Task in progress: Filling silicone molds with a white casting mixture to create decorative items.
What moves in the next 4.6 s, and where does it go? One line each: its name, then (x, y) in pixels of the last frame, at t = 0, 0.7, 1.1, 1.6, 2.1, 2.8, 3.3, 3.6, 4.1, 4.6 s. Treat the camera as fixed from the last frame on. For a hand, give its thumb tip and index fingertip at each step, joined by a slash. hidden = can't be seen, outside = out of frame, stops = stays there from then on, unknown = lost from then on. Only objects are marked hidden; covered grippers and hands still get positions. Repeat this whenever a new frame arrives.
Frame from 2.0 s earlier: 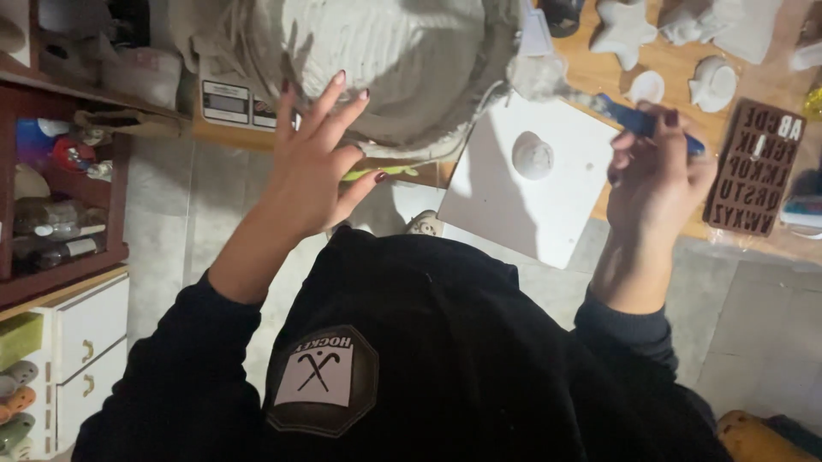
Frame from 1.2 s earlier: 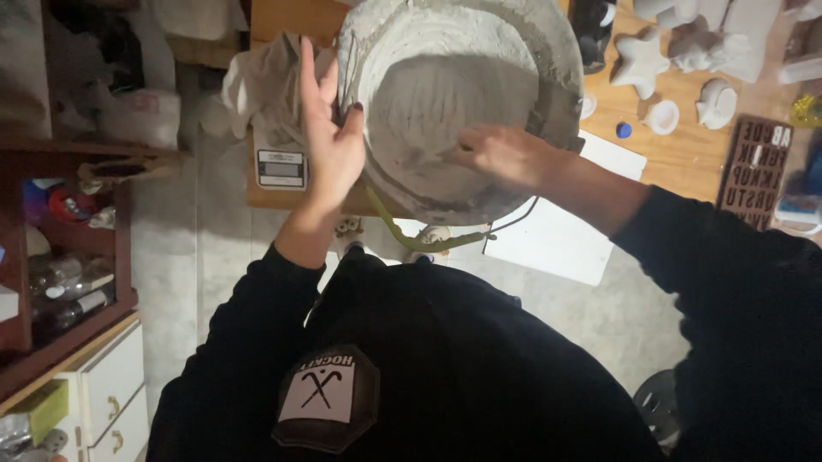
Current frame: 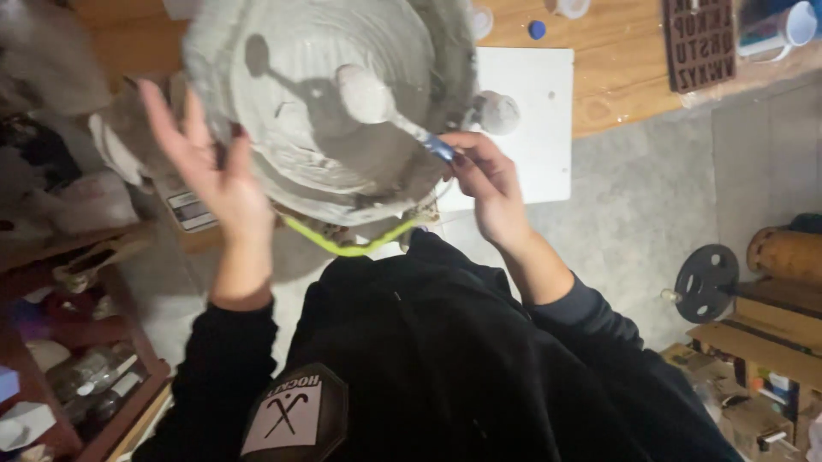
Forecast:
spoon with blue handle: (408, 127) (612, 134) (615, 145) (599, 151) (590, 166) (564, 158) (566, 150) (560, 138) (558, 138) (555, 143)
round translucent silicone mold: (497, 113) (497, 113) (500, 134) (497, 141) (498, 148) (492, 147) (496, 149) (496, 148) (493, 142) (493, 141)
left hand: (247, 132)/(147, 94) (481, 179)/(491, 160) (523, 165)/(517, 96) (529, 156)/(502, 117) (511, 138)/(512, 117) (502, 132)/(506, 109) (502, 129)/(509, 108) (502, 127)/(508, 107) (497, 124)/(504, 105) (497, 123)/(502, 104)
right hand: (457, 163)/(439, 146) (648, 161)/(637, 150) (649, 173)/(639, 161) (636, 176)/(625, 163) (630, 176)/(615, 167) (604, 161)/(589, 157) (592, 141)/(586, 143) (577, 121)/(578, 131) (574, 127)/(575, 136) (569, 143)/(570, 144)

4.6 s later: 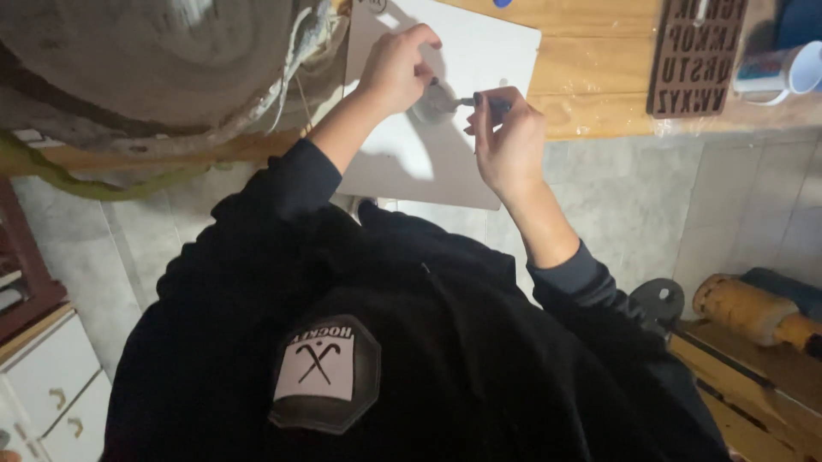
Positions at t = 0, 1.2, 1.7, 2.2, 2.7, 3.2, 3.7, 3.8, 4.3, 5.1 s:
spoon with blue handle: (467, 101) (509, 127) (488, 137) (475, 143) (459, 144) (443, 130) (448, 131) (456, 136) (471, 153) (443, 135)
left hand: (427, 73)/(435, 50) (410, 108)/(396, 85) (399, 90)/(400, 76) (411, 89)/(412, 75) (413, 86)/(426, 64) (418, 76)/(431, 60) (408, 81)/(417, 56) (406, 81)/(415, 55) (404, 90)/(409, 62) (413, 94)/(420, 67)
right hand: (481, 103)/(485, 108) (554, 139)/(535, 136) (531, 145)/(513, 143) (517, 149)/(500, 147) (473, 164)/(475, 154) (446, 141)/(454, 131) (453, 149)/(458, 140) (468, 158)/(472, 147) (496, 169)/(493, 162) (437, 154)/(450, 140)

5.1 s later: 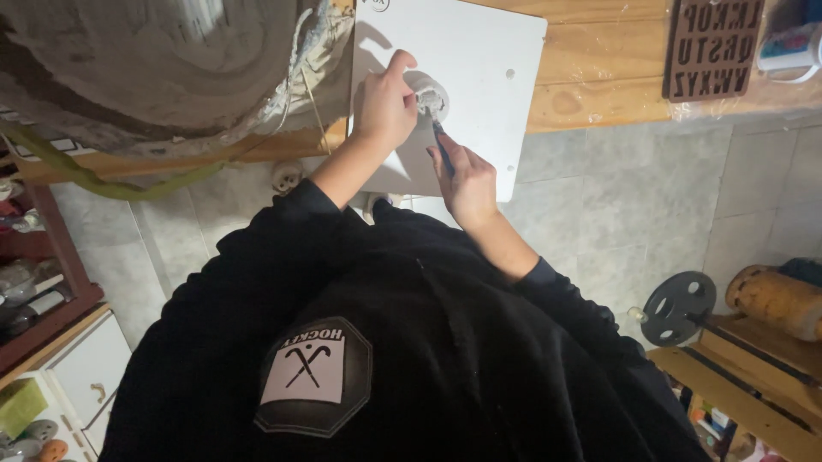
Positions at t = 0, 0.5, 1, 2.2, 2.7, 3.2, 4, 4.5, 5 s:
spoon with blue handle: (438, 131) (451, 142) (545, 118) outside outside (188, 7) (238, 24) outside outside
round translucent silicone mold: (428, 99) (429, 106) (437, 95) (445, 89) stops
left hand: (407, 92)/(412, 63) (411, 94)/(415, 66) (420, 97)/(413, 60) outside outside outside outside outside outside
right hand: (433, 151)/(445, 136) (453, 161)/(459, 149) (605, 142)/(573, 133) (194, 3)/outside (185, 8)/outside outside (253, 25)/(249, 19) outside (464, 20)/outside

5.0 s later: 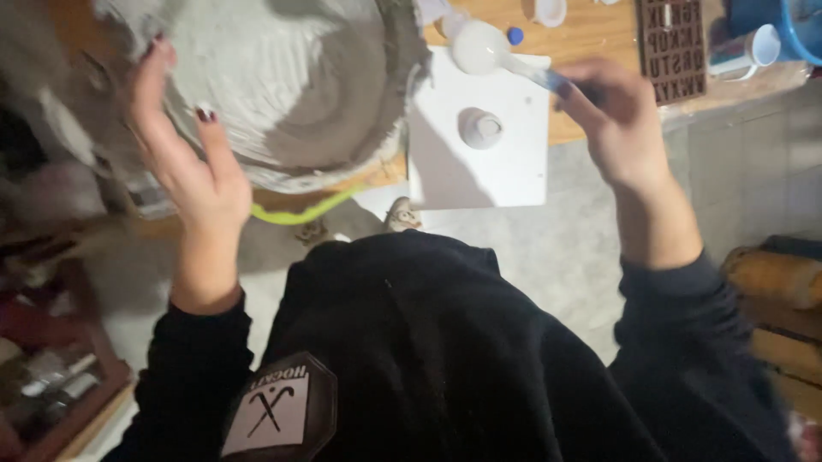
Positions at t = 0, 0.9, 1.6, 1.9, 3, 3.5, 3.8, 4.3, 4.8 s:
spoon with blue handle: (533, 73) (546, 154) (545, 155) (545, 155) (400, 107) (387, 139) stops
left hand: (199, 105)/(152, 52) (264, 142)/(258, 127) (267, 142)/(261, 119) (270, 147)/(261, 123) (292, 137)/(278, 107) (242, 144)/(231, 115) (422, 208)/(437, 195) (391, 176)/(402, 189) (266, 89)/(276, 95)
right hand: (556, 95)/(551, 83) (569, 174)/(562, 157) (566, 174)/(561, 159) (565, 175)/(561, 160) (424, 107)/(415, 96) (541, 105)/(543, 81) (525, 180)/(523, 172) (510, 175)/(506, 166) (506, 187)/(505, 174)

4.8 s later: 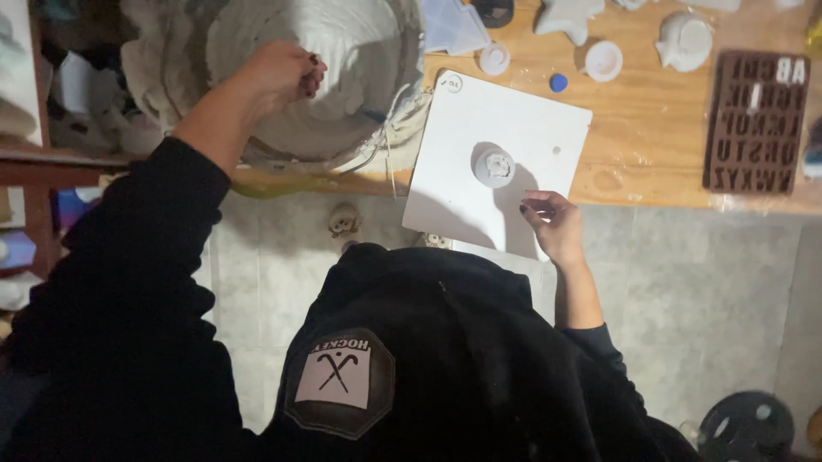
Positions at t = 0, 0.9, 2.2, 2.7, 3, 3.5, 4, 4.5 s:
round translucent silicone mold: (493, 166) (493, 166) (588, 162) (610, 157) (558, 162) (572, 173) (568, 189) (498, 164)
left hand: (314, 67)/(321, 73) (361, 126)/(362, 126) (488, 141)/(507, 143) (375, 43)/(371, 32) (330, 92)/(317, 74) (384, 151)/(382, 133) (388, 157)/(387, 150) (433, 113)/(484, 89)
right hand: (525, 210)/(529, 197) (518, 212)/(526, 199) (560, 196)/(596, 122) (574, 192)/(618, 117) (530, 199)/(569, 120) (539, 207)/(582, 127) (541, 226)/(586, 146) (480, 208)/(523, 119)

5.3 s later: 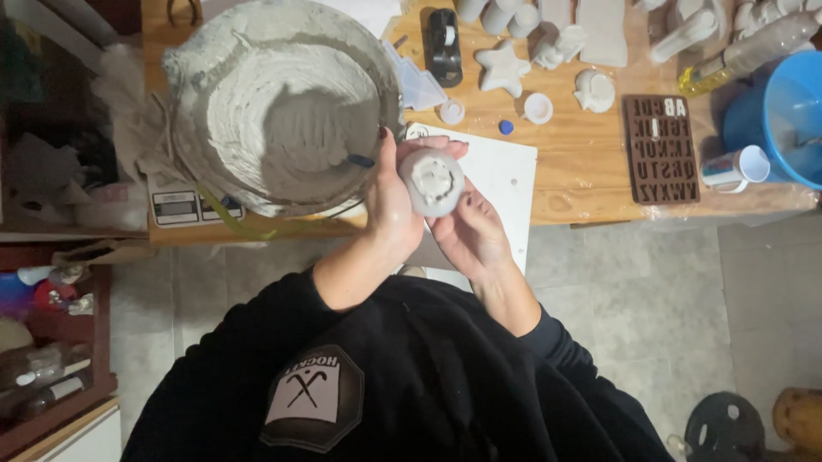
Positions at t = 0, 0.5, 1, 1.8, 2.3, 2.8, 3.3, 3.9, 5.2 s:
round translucent silicone mold: (432, 182) (435, 180) (443, 191) (445, 182) (441, 194) (442, 188) (438, 173) (447, 181) (455, 173)
left hand: (381, 131)/(438, 142) (383, 133)/(440, 146) (382, 131)/(456, 142) (377, 139)/(446, 128) (369, 123)/(450, 123) (379, 138)/(447, 119) (364, 131)/(432, 114) (376, 122)/(454, 113) (388, 131)/(451, 97)
right hand: (463, 195)/(440, 164) (450, 203)/(452, 178) (485, 212)/(447, 165) (462, 213)/(457, 169) (490, 215)/(439, 176) (471, 211)/(445, 186) (470, 207)/(447, 172) (466, 205)/(451, 167) (497, 180)/(459, 151)

